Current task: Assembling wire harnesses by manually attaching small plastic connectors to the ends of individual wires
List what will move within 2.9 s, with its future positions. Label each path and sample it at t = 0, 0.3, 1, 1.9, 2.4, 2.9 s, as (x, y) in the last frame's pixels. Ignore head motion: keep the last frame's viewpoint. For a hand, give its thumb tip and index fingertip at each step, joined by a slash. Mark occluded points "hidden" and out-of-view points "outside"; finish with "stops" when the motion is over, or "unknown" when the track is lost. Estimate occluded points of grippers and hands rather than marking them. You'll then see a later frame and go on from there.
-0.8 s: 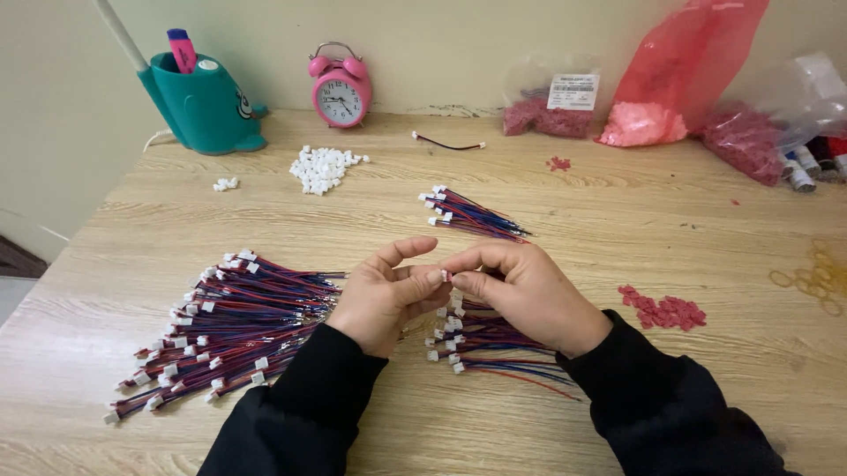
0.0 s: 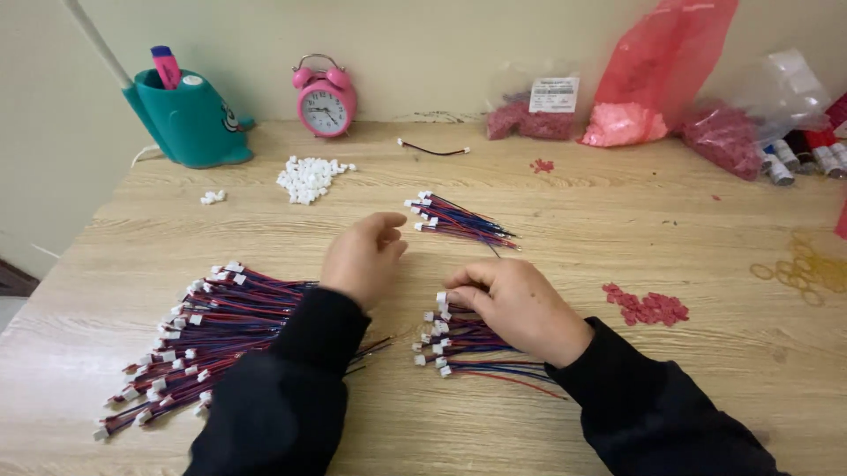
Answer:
red, blue and black wire harness with white connector: (457, 303) (486, 307) stops
red, blue and black wire harness with white connector: (459, 234) (465, 234) (448, 244) (433, 242) (438, 252) (424, 259)
small red plastic clip: hidden hidden hidden hidden (473, 246) (440, 267)
left hand: (406, 248)/(406, 224) (419, 236)/(420, 231) (409, 254)/(407, 243) (389, 244)/(391, 231) (408, 254)/(410, 243) (417, 261)/(423, 250)
right hand: (451, 289)/(443, 285) (547, 248)/(541, 246) (604, 282)/(610, 285) (600, 279)/(610, 281) (477, 248)/(471, 227) (440, 266)/(438, 258)

